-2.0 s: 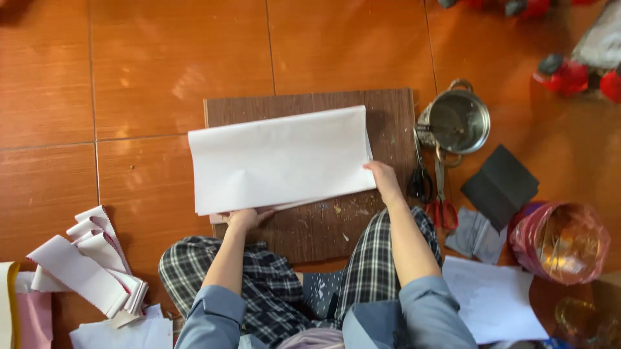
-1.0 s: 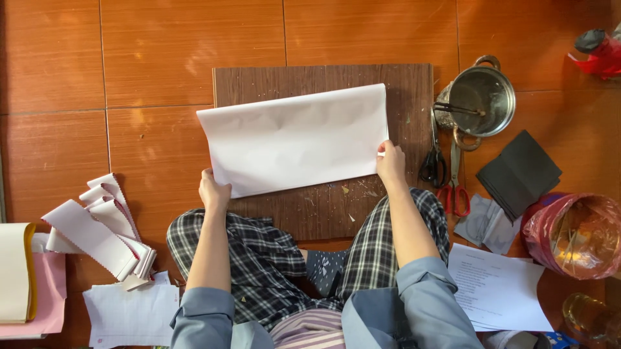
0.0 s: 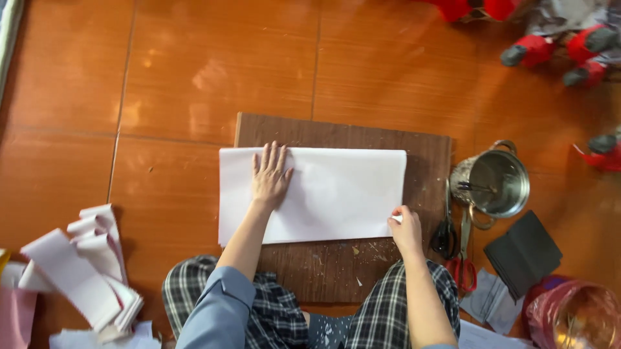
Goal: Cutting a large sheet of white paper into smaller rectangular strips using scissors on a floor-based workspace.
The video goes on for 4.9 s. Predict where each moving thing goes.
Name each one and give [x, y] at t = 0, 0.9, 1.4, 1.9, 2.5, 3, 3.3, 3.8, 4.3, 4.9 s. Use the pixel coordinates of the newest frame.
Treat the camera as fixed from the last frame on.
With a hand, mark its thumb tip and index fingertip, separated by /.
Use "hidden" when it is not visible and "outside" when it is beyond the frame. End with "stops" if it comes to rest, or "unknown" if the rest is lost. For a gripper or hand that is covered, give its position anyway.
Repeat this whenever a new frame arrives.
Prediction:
large folded white paper: [311, 195] [312, 193] [310, 190] [310, 182] [324, 191] [332, 195] [331, 201] [340, 199] [351, 200] [370, 193]
red-handled scissors: [462, 257] [462, 257] [462, 257] [462, 257] [470, 239] [473, 250] [458, 240] [436, 209] stops
black-handled pinking shears: [447, 220] [447, 220] [447, 220] [447, 220] [447, 220] [447, 220] [447, 220] [447, 220] [467, 220] [337, 293]
left hand: [293, 169]/[283, 145] [270, 162]/[253, 140] [240, 191]/[218, 183] [234, 209]/[229, 197] [252, 222]/[246, 206] [260, 223]/[250, 208] [258, 227]/[247, 211] [267, 223]/[258, 207] [279, 222]/[274, 205] [300, 216]/[297, 204]
right hand: [390, 219]/[396, 213] [376, 155]/[392, 139] [359, 197]/[372, 179] [363, 188]/[378, 169] [462, 238]/[470, 232] [464, 253]/[474, 242] [450, 244]/[458, 227] [438, 225]/[441, 215] [460, 235]/[470, 216] [348, 300]/[338, 284]

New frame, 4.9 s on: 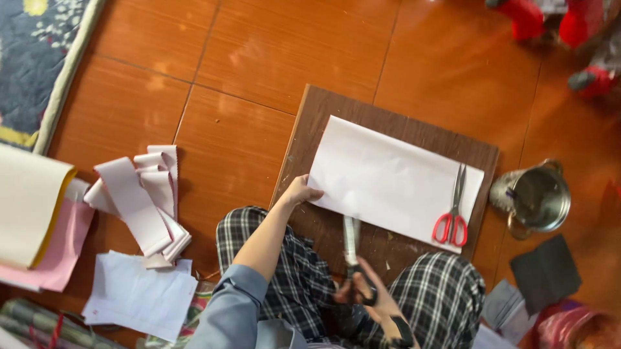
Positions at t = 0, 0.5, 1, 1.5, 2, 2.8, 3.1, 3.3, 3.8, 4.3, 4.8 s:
large folded white paper: [393, 182] [401, 177] [406, 174] [404, 175] [406, 176] [399, 172] [398, 175] [398, 175] [399, 179] stops
black-handled pinking shears: [352, 262] [339, 230] [338, 220] [338, 217] [340, 211] [340, 193] [342, 174] [339, 177] [343, 166] [346, 159] [343, 156]
left hand: [323, 192]/[322, 181] [328, 199]/[323, 178] [330, 197]/[326, 176] [330, 197]/[327, 177] [330, 170]/[321, 162] [331, 172]/[324, 153] [329, 175]/[325, 155] [329, 175]/[324, 154] [332, 175]/[325, 156] [329, 177]/[325, 155] [324, 178]/[323, 156]
right hand: [361, 270]/[351, 257] [336, 236]/[323, 236] [328, 228]/[320, 227] [328, 222]/[324, 218] [323, 220]/[324, 223] [325, 202]/[328, 193] [332, 180]/[334, 167] [325, 181]/[334, 168] [330, 175]/[342, 161] [333, 166]/[346, 152] [326, 165]/[346, 146]

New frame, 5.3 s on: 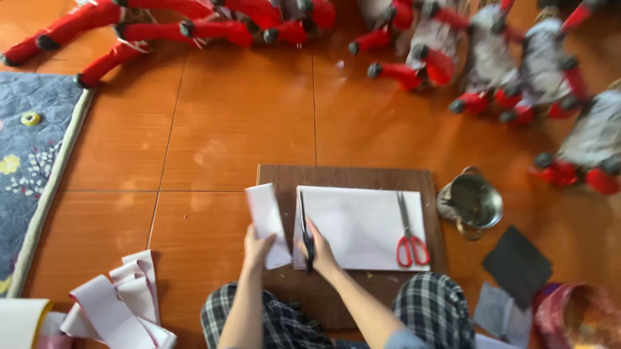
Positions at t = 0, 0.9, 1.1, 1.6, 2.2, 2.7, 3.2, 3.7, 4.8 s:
large folded white paper: [361, 229] [361, 229] [361, 229] [361, 229] [361, 229] [361, 229] [361, 229] [363, 206] [382, 226]
black-handled pinking shears: [305, 233] [329, 310] [337, 310] [324, 304] [334, 289] [341, 271] [341, 286] [338, 276] [355, 285]
folded white paper strip: [268, 225] [227, 290] [179, 295] [126, 319] stops
left hand: [275, 233]/[264, 218] [225, 299]/[205, 284] [188, 310]/[153, 297] [288, 302]/[289, 296] [330, 309]/[324, 301] [341, 308]/[338, 303] [288, 247]/[287, 243] [290, 238]/[283, 239] [309, 248]/[308, 242]
right hand: [297, 242]/[306, 216] [326, 330]/[324, 300] [331, 328]/[328, 297] [321, 321]/[320, 293] [330, 301]/[330, 275] [335, 282]/[338, 257] [331, 297]/[336, 270] [330, 288]/[340, 265] [345, 300]/[356, 277]

